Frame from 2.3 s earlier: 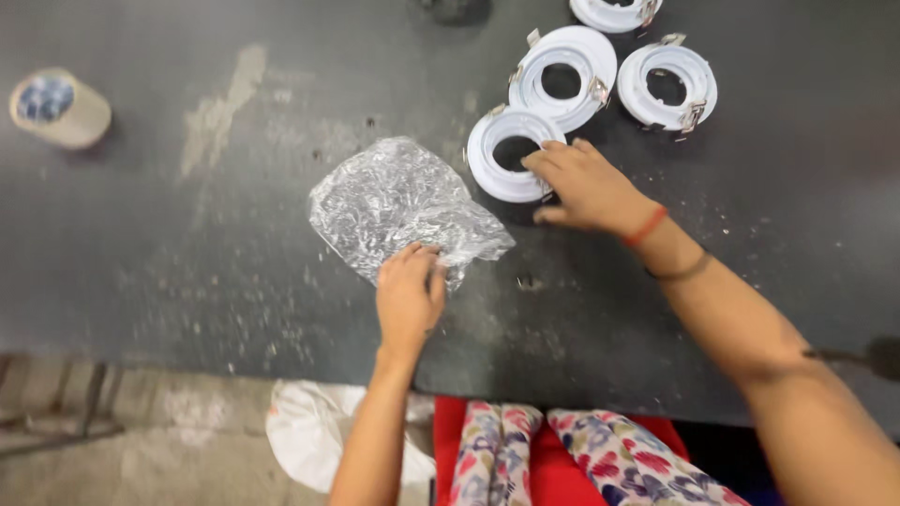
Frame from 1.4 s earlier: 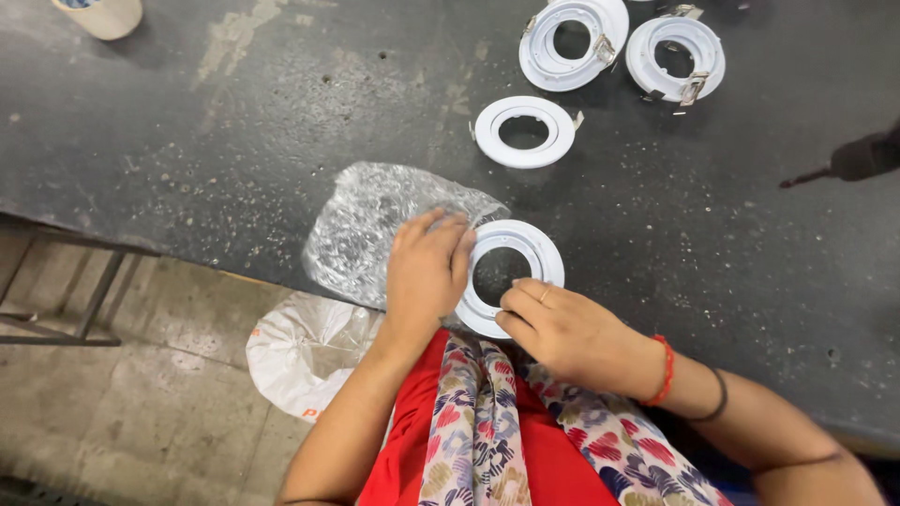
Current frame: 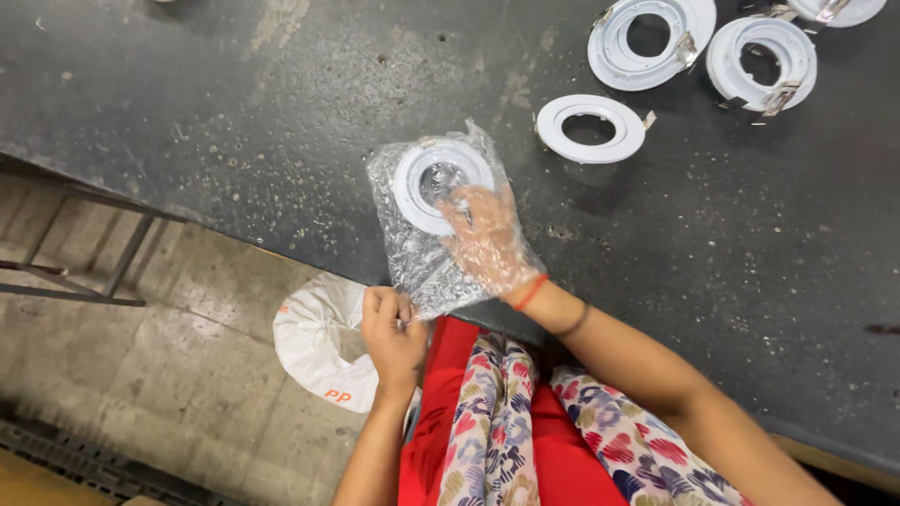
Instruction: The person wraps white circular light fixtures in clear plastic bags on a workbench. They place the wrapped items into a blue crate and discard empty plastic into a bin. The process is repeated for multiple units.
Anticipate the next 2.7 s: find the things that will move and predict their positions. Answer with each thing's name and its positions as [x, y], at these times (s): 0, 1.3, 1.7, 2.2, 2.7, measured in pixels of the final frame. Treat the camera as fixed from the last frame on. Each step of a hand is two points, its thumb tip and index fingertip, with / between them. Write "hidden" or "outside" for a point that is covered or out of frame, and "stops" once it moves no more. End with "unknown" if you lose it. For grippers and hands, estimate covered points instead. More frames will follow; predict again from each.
white ring light fixture: [443, 186] [565, 333] [567, 388] [564, 400] [571, 391]
clear plastic bag: [447, 222] [558, 276] [584, 369] [565, 413] [569, 391]
left hand: [410, 305]/[409, 303] [581, 348]/[573, 285] [574, 404]/[572, 355] [561, 403]/[588, 360] [551, 378]/[568, 349]
right hand: [445, 244]/[440, 208] [576, 277]/[552, 244] [622, 352]/[596, 333] [592, 412]/[596, 384] [600, 388]/[575, 354]

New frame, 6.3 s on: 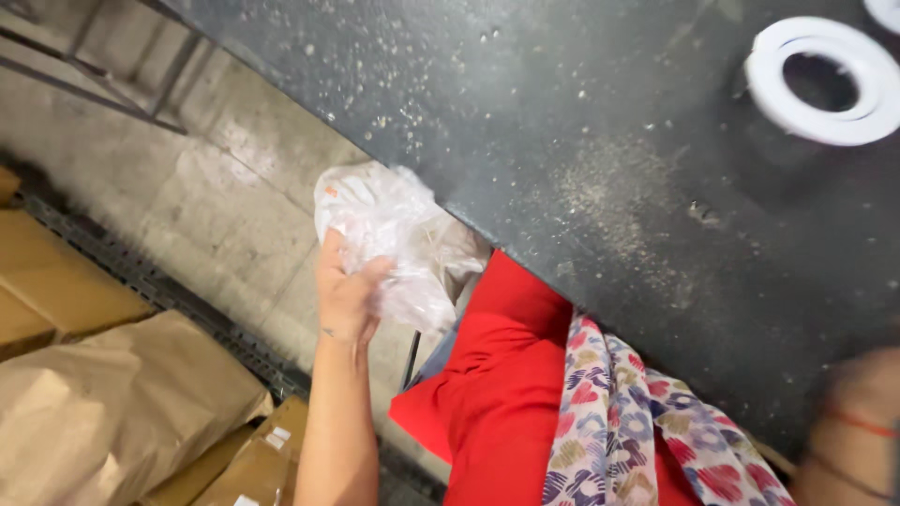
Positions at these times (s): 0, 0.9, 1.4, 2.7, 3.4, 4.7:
white ring light fixture: [823, 82] [823, 82] [823, 82] [823, 82] [793, 78] [686, 254]
clear plastic bag: [394, 250] [611, 184] [644, 150] [584, 159] [525, 153] [623, 141]
left hand: [384, 256]/[373, 224] [605, 137]/[577, 116] [591, 227]/[605, 203] [604, 154]/[610, 94] [607, 216]/[601, 179] [685, 246]/[689, 234]
right hand: [845, 292]/[881, 282] [671, 224]/[698, 225] [627, 246]/[637, 219] [598, 260]/[640, 206] [768, 132]/[794, 88] [703, 261]/[675, 243]

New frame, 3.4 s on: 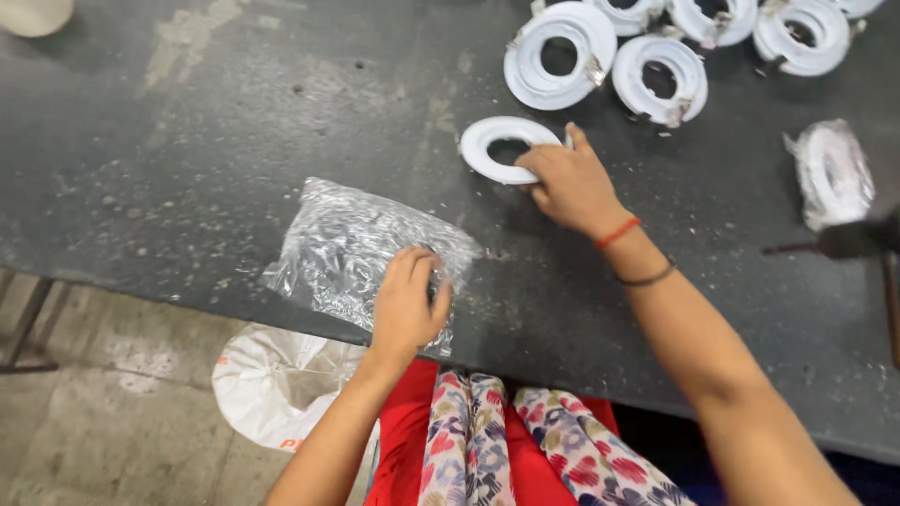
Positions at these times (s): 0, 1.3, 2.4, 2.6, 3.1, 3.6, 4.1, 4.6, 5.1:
white ring light fixture: [509, 150] [506, 286] [482, 233] [480, 241] [449, 216] [475, 260] [471, 266] [522, 378] [515, 414]
clear plastic bag: [368, 260] [423, 227] [486, 239] [488, 258] [452, 232] [474, 278] [469, 276] [546, 353] [515, 403]
left hand: [454, 281]/[437, 256] [503, 281]/[502, 271] [458, 300]/[451, 273] [457, 307]/[451, 290] [424, 305]/[420, 295] [425, 376]/[442, 362] [459, 320]/[483, 290] [529, 380]/[534, 327] [509, 400]/[528, 394]
right hand: [527, 183]/[524, 153] [530, 285]/[509, 280] [471, 280]/[479, 258] [475, 294]/[481, 263] [457, 279]/[457, 229] [558, 386]/[561, 358] [487, 334]/[494, 324] [579, 349]/[565, 340] [543, 404]/[560, 384]

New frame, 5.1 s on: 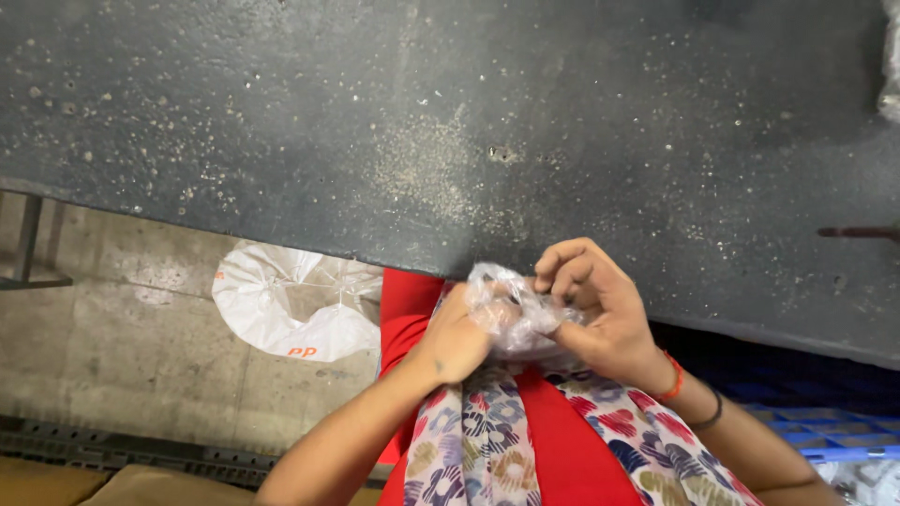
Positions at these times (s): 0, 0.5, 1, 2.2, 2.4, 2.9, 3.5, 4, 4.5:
white ring light fixture: [517, 326] [526, 329] [512, 339] outside hidden hidden hidden hidden hidden
clear plastic bag: [517, 316] [531, 322] [513, 333] outside hidden hidden hidden hidden hidden
left hand: [511, 314]/[531, 306] [529, 302]/[535, 256] [502, 310]/[501, 293] [290, 241]/[291, 236] [241, 271]/[243, 269] [340, 285]/[342, 287] [345, 246]/[350, 256] [326, 312]/[330, 323] [258, 261]/[264, 270]
right hand: [547, 317]/[566, 298] [536, 292]/[554, 274] [530, 309]/[526, 298] [834, 98]/[841, 74] unknown

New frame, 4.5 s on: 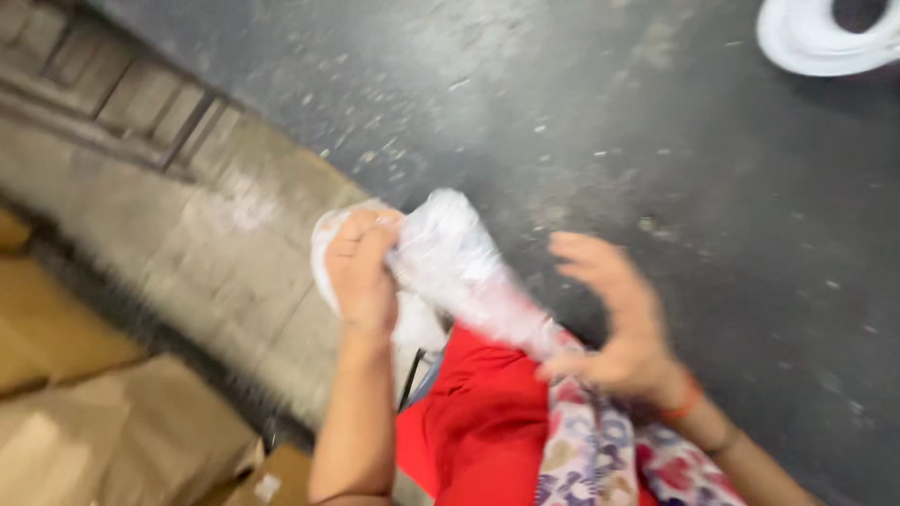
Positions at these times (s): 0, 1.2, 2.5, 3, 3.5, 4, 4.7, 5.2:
white ring light fixture: [837, 21] [837, 21] [837, 21] [837, 21] [837, 21] [837, 21] [832, 14] [837, 40]
clear plastic bag: [464, 274] [639, 165] [567, 114] [590, 147] [620, 163] [616, 189] [538, 105] [533, 104]
left hand: [389, 235]/[391, 243] [617, 242]/[619, 198] [600, 179]/[601, 169] [626, 248]/[633, 233] [676, 336]/[676, 321] [599, 166]/[595, 111] [588, 166]/[597, 148] [590, 129]/[606, 111]
right hand: [559, 349]/[582, 264] [618, 228]/[614, 210] [679, 243]/[695, 236] [595, 252]/[602, 215] [533, 154]/[588, 89] [629, 265]/[670, 210] [777, 90]/[798, 53] [751, 138]/[813, 93]

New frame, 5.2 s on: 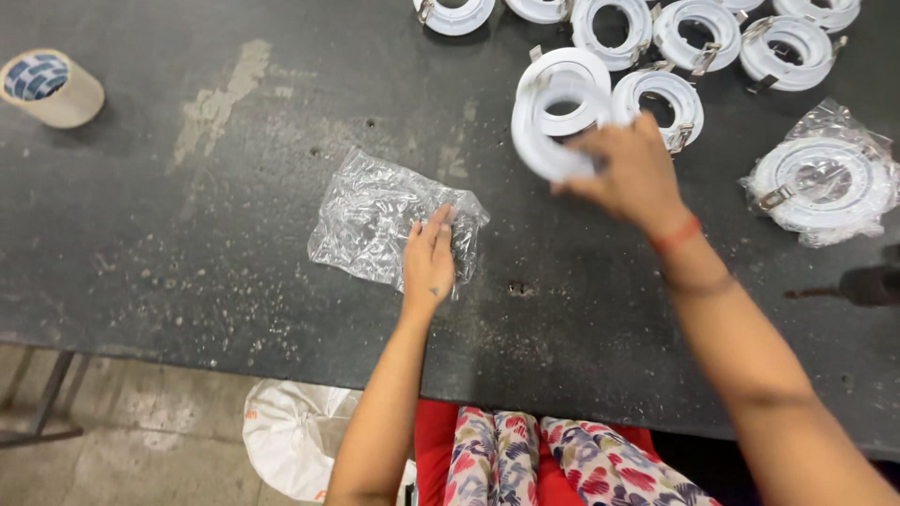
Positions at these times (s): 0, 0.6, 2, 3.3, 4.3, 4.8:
white ring light fixture: [560, 124] [518, 281] [475, 266] [561, 463] [548, 463] hidden
clear plastic bag: [394, 225] [428, 242] [479, 283] [563, 452] [547, 459] hidden
left hand: [446, 227]/[451, 208] [507, 248]/[512, 228] [435, 393]/[447, 373] [546, 442]/[569, 414] [526, 421]/[530, 410] [327, 356]/[327, 349]
right hand: [554, 193]/[572, 151] [529, 339]/[529, 303] [575, 349]/[574, 323] [583, 452]/[583, 423] [562, 439]/[560, 419] unknown

